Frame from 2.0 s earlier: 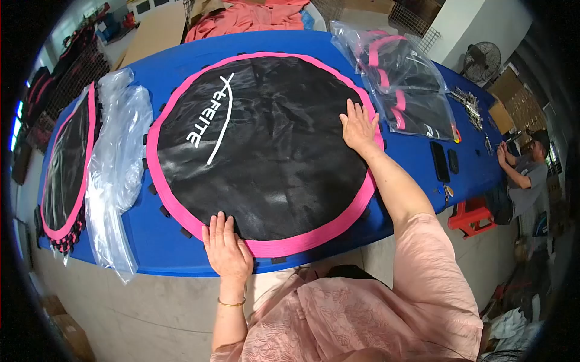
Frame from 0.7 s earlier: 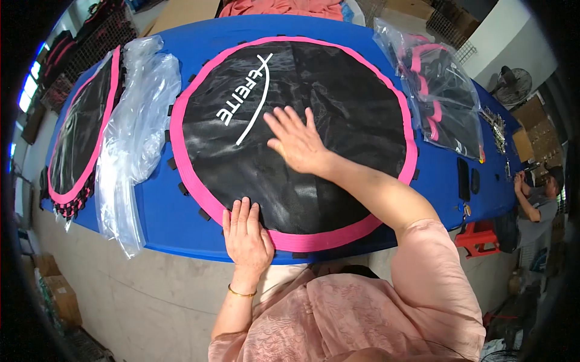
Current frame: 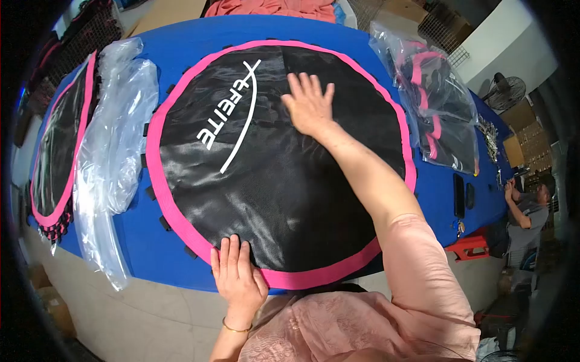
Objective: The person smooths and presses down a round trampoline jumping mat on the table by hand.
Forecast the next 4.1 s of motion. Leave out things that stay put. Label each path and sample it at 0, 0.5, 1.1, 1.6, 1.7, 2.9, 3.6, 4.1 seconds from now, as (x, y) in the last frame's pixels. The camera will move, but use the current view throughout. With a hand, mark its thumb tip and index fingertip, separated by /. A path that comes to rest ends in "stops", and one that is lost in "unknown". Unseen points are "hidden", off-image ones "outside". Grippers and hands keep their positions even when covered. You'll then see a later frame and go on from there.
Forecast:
round black trampoline mat with pink rim: (279, 154) (280, 152) (300, 161) (305, 163) (306, 165) (285, 145) (275, 146) (268, 142)
left hand: (251, 268)/(243, 244) (252, 268)/(244, 244) (250, 266)/(246, 244) (249, 264)/(246, 244) (249, 264)/(246, 245) (432, 325)/(425, 325) outside/(372, 348) outside/(399, 328)
right hand: (286, 97)/(294, 73) (343, 95)/(355, 77) (345, 127)/(357, 106) (374, 140)/(389, 124) (362, 143)/(376, 125) (352, 156)/(361, 136) stops

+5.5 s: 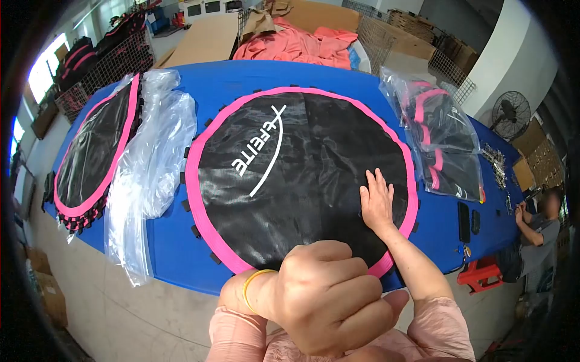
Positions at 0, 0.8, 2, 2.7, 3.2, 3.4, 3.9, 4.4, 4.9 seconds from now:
round black trampoline mat with pink rim: (302, 176) (320, 193) (326, 193) (324, 188) (318, 186) (321, 187) (326, 187) (328, 185) (337, 187)
left hand: (383, 298)/(359, 304) (339, 236)/(344, 225) (337, 238)/(327, 216) (324, 184)/(314, 168) (223, 180)/(216, 172) (251, 177)/(242, 167) (348, 184)/(345, 167) (318, 161)/(323, 147) (343, 210)/(358, 192)
right hand: (364, 189)/(370, 172) (362, 190)/(370, 171) (390, 179)/(393, 165) stops

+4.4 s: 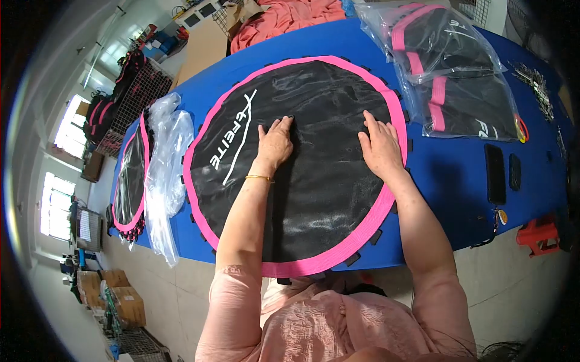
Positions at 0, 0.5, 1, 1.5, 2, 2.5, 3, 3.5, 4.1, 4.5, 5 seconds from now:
left hand: (285, 134)/(290, 118) (308, 180)/(322, 157) (286, 142)/(296, 121) (329, 178)/(342, 158) (271, 185)/(285, 158) (276, 164)/(288, 141) (263, 171)/(275, 146) (264, 226)/(276, 201) (260, 154)/(270, 131) (267, 175)/(280, 148) (264, 226)/(280, 200)

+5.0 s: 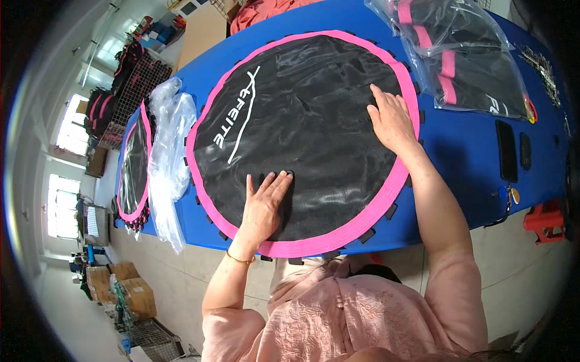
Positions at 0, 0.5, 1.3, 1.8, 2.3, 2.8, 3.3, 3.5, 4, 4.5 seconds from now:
round black trampoline mat with pink rim: (300, 133) (304, 131) (301, 133) (306, 130) (308, 134) (312, 135) (311, 137) (309, 136) (305, 137) (298, 138)
left hand: (272, 203)/(289, 175) (300, 123)/(315, 98) (277, 159)/(294, 129) (291, 130)/(306, 103) (333, 196)/(357, 173) (349, 217)/(370, 195) (289, 227)/(306, 198) (300, 219)/(319, 193) (297, 221)/(313, 195) (302, 217)/(320, 189)
right hand: (372, 106)/(375, 85) (374, 105)/(375, 85) (382, 100)/(382, 81) (380, 102)/(381, 83) (380, 101)/(381, 84) (378, 102)/(380, 84) stops

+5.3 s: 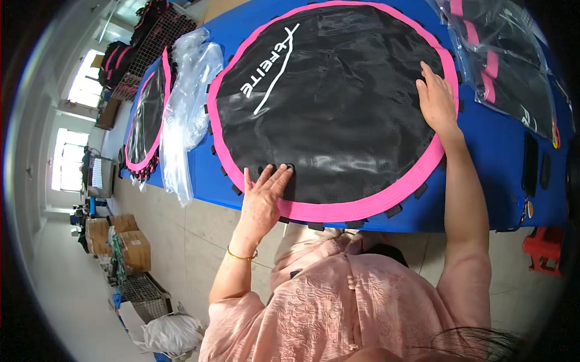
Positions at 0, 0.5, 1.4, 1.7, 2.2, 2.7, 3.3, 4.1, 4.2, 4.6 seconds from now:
round black trampoline mat with pink rim: (328, 101) (326, 101) (327, 102) (328, 102) (334, 101) (338, 99) (324, 102) (303, 110) stops
left hand: (273, 195)/(290, 168) (243, 141)/(255, 113) (288, 192)/(301, 164) (307, 186)/(324, 158) (316, 190)/(335, 162) (354, 195)/(374, 172) (353, 191)/(372, 162) (312, 189)/(304, 165) (313, 190)/(304, 164) (296, 186)/(293, 167)
right hand: (422, 81)/(424, 64) (422, 81)/(424, 64) (420, 81)/(422, 64) (421, 81)/(423, 64) (418, 82)/(421, 64) (419, 83)/(422, 64) (418, 85)/(419, 70) (411, 122)/(401, 91) (393, 126)/(381, 97) (404, 99)/(391, 70)

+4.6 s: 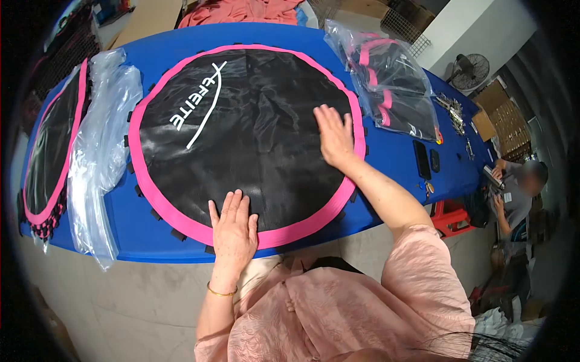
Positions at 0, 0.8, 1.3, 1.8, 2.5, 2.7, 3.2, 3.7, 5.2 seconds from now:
round black trampoline mat with pink rim: (246, 138) (243, 138) (242, 134) (244, 135) (247, 136) (249, 136) (246, 138) (250, 131) (250, 127)
right hand: (326, 131)/(319, 109) (282, 97)/(270, 77) (276, 88)/(268, 70) (304, 96)/(298, 78) (326, 112)/(318, 90) (349, 121)/(342, 99) (339, 117)/(334, 99) (337, 120)/(325, 101) (336, 114)/(325, 100)

